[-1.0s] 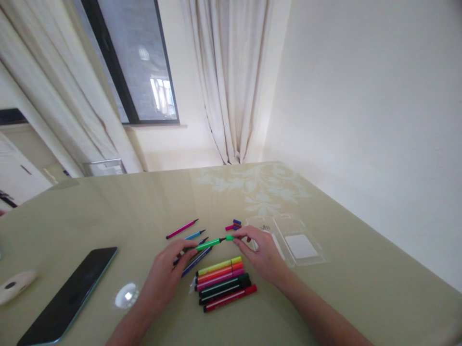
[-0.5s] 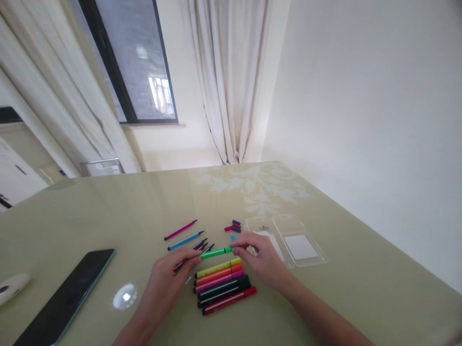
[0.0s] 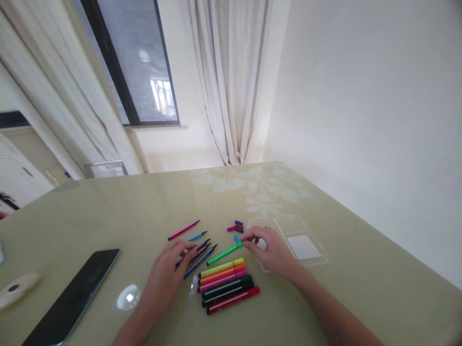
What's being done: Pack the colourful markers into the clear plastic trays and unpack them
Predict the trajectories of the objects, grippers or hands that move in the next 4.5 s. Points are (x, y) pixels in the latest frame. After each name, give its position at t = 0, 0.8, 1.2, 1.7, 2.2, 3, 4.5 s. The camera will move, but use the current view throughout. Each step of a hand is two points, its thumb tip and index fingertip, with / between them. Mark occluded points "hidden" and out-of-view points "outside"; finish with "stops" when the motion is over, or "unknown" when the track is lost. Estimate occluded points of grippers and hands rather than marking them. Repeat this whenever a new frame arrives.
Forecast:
brown marker: (196, 251) (194, 250) (194, 250) (202, 248) (215, 253) (225, 263) (216, 262)
dark purple marker: (199, 254) (199, 254) (199, 254) (199, 254) (199, 254) (199, 254) (221, 253)
left hand: (197, 249)/(199, 247) (190, 252)/(191, 253) (192, 255)/(192, 254) (198, 250)/(203, 245) (207, 258)/(212, 254) (214, 267)/(220, 262) (208, 259)/(210, 257)
right hand: (244, 242)/(241, 242) (246, 232)/(238, 226) (249, 234)/(245, 234) (240, 239)/(236, 236) (232, 250)/(226, 249) (246, 239)/(237, 236) (238, 244)/(233, 245)

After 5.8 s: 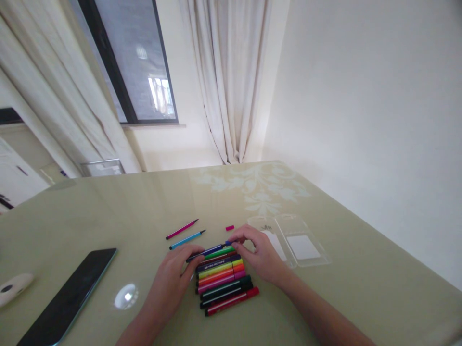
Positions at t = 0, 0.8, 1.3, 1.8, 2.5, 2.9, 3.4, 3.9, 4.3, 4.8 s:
dark blue marker: (210, 251) (221, 271) (228, 273) (228, 273) (228, 273) (218, 271) (223, 257) (214, 256) stops
light blue marker: (186, 240) (186, 240) (190, 244) (207, 251) (216, 251) (220, 255) (222, 254) (215, 261) stops
magenta marker: (182, 229) (182, 229) (182, 229) (182, 229) (182, 229) (182, 229) (182, 229) (186, 237) (204, 239) (212, 243)
magenta marker cap: (230, 228) (230, 228) (230, 228) (230, 228) (230, 228) (230, 228) (233, 232) (236, 235) (236, 237) (232, 235)
left hand: (201, 253)/(205, 252) (197, 251)/(201, 246) (185, 246)/(187, 245) (201, 253)/(205, 250) (217, 266)/(214, 247) (216, 279)/(223, 254) (212, 261)/(218, 244) (177, 241)/(177, 241) (193, 242)/(194, 241) (196, 246)/(198, 244)
right hand: (234, 243)/(230, 243) (236, 243)/(231, 247) (242, 241)/(237, 243) (237, 242)/(231, 239) (233, 243)/(230, 241) (235, 248)/(226, 247) (234, 240)/(224, 231) (239, 235)/(236, 238) (241, 237)/(234, 239) (237, 235)/(232, 235)

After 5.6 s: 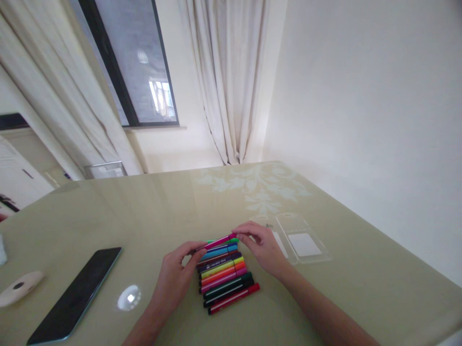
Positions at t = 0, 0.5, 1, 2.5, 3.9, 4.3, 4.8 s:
bright green marker: (230, 241) (230, 241) (230, 241) (285, 242) (259, 297) (263, 305) (265, 314)
magenta marker: (218, 242) (221, 251) (200, 270) stops
orange marker: (222, 273) (222, 273) (222, 273) (222, 273) (222, 273) (222, 273) (207, 268)
left hand: (204, 248)/(207, 246) (207, 248)/(211, 237) (214, 263)/(216, 239) (250, 264)/(240, 238) (256, 303)/(260, 303) (184, 266)/(187, 262) (190, 265)/(195, 265)
right hand: (238, 233)/(232, 233) (236, 240)/(230, 242) (252, 230)/(243, 227) (279, 209)/(275, 206) (244, 251)/(244, 255) (245, 251)/(242, 251) (245, 251)/(242, 250)

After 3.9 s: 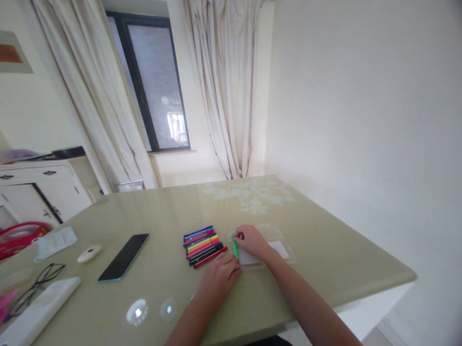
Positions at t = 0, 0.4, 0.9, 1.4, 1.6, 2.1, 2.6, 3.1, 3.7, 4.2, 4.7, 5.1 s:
orange marker: (203, 248) (203, 248) (207, 245) (222, 235) (229, 234) (236, 241) (239, 250) stops
yellow marker: (202, 245) (202, 245) (202, 245) (202, 245) (202, 245) (202, 245) (202, 245) (202, 245) (202, 245) (206, 242) (208, 236) (237, 237)
left hand: (240, 270)/(243, 271) (191, 245)/(193, 245) (195, 246)/(199, 249) (211, 241)/(214, 238) (224, 246)/(225, 243) (234, 255)/(235, 249) (236, 265)/(243, 260) (237, 265)/(244, 258) (236, 264)/(242, 257) (196, 245)/(199, 242) (194, 243)/(197, 243) (231, 256)/(234, 251)
right hand: (235, 239)/(235, 241) (236, 238)/(234, 238) (236, 237)/(234, 238) (233, 224)/(232, 228) (236, 222)/(235, 219) (237, 223)/(237, 220) (234, 235)/(234, 233) (237, 236)/(236, 237) (238, 238)/(236, 235) (239, 238)/(238, 237) (236, 231)/(236, 233) (241, 220)/(238, 217)

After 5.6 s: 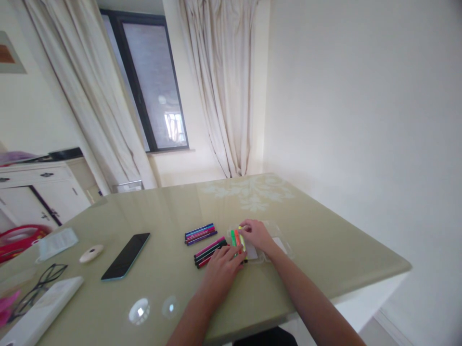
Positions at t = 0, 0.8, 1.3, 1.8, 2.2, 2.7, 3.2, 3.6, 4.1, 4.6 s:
light blue marker: (200, 233) (200, 233) (200, 233) (196, 234) (216, 226) (237, 235) (237, 236) (248, 235) (248, 247) (247, 248)
left hand: (238, 265)/(247, 255) (241, 265)/(249, 257) (203, 230)/(208, 229) (186, 239)/(187, 240) (210, 232)/(212, 232) (235, 249)/(236, 241) (235, 251)/(237, 244) (245, 267)/(245, 248) (244, 265)/(254, 257) (247, 266)/(255, 257)
right hand: (240, 231)/(239, 228) (241, 232)/(240, 233) (243, 232)/(241, 233) (242, 231)/(241, 233) (236, 225)/(236, 224) (239, 222)/(237, 218) (240, 222)/(239, 218) (247, 218)/(244, 215) (246, 231)/(242, 229) (246, 233)/(244, 232)

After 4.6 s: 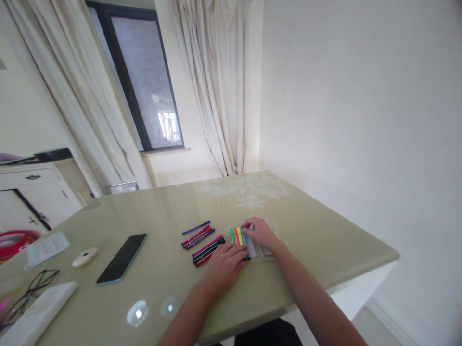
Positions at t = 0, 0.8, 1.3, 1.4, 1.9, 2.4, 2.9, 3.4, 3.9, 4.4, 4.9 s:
bright green marker: (232, 236) (232, 236) (232, 236) (232, 236) (232, 236) (232, 236) (232, 236) (232, 236) (232, 236) (232, 236) (217, 236)
light blue marker: (245, 243) (248, 241) (248, 241) (248, 241) (248, 241) (248, 241) (248, 241) (248, 241) (248, 241) (248, 241) (229, 233)
orange marker: (236, 236) (236, 236) (236, 236) (236, 236) (236, 236) (236, 236) (236, 236) (236, 236) (236, 236) (236, 236) (221, 235)
yellow marker: (240, 237) (240, 237) (240, 237) (240, 237) (240, 237) (240, 237) (240, 237) (240, 237) (240, 237) (240, 237) (225, 234)
pink marker: (207, 245) (211, 241) (230, 232) (235, 228) (253, 243) (250, 245) (250, 242) (250, 242) (250, 242) (250, 242) (233, 232)
red marker: (203, 261) (203, 261) (203, 261) (203, 261) (203, 261) (203, 261) (221, 246) (231, 242) (255, 243) (254, 240) (239, 239)
clear plastic hinged marker case: (258, 239) (258, 239) (258, 239) (258, 239) (258, 239) (258, 239) (258, 239) (258, 239) (258, 239) (258, 240) (243, 238)
left hand: (246, 262)/(252, 253) (203, 241)/(206, 245) (221, 232)/(223, 237) (230, 231)/(232, 236) (251, 260)/(253, 242) (251, 260)/(254, 247) (219, 245)/(219, 247) (234, 243)/(235, 238) (251, 264)/(256, 253) (253, 261)/(263, 252) (235, 248)/(241, 244)
right hand: (243, 230)/(241, 229) (245, 223)/(243, 225) (235, 222)/(234, 221) (239, 218)/(238, 217) (246, 222)/(245, 225) (245, 228)/(244, 229) (248, 221)/(245, 223) (236, 232)/(235, 232) (248, 224)/(248, 225) (250, 227)/(249, 230) (254, 222)/(253, 222)

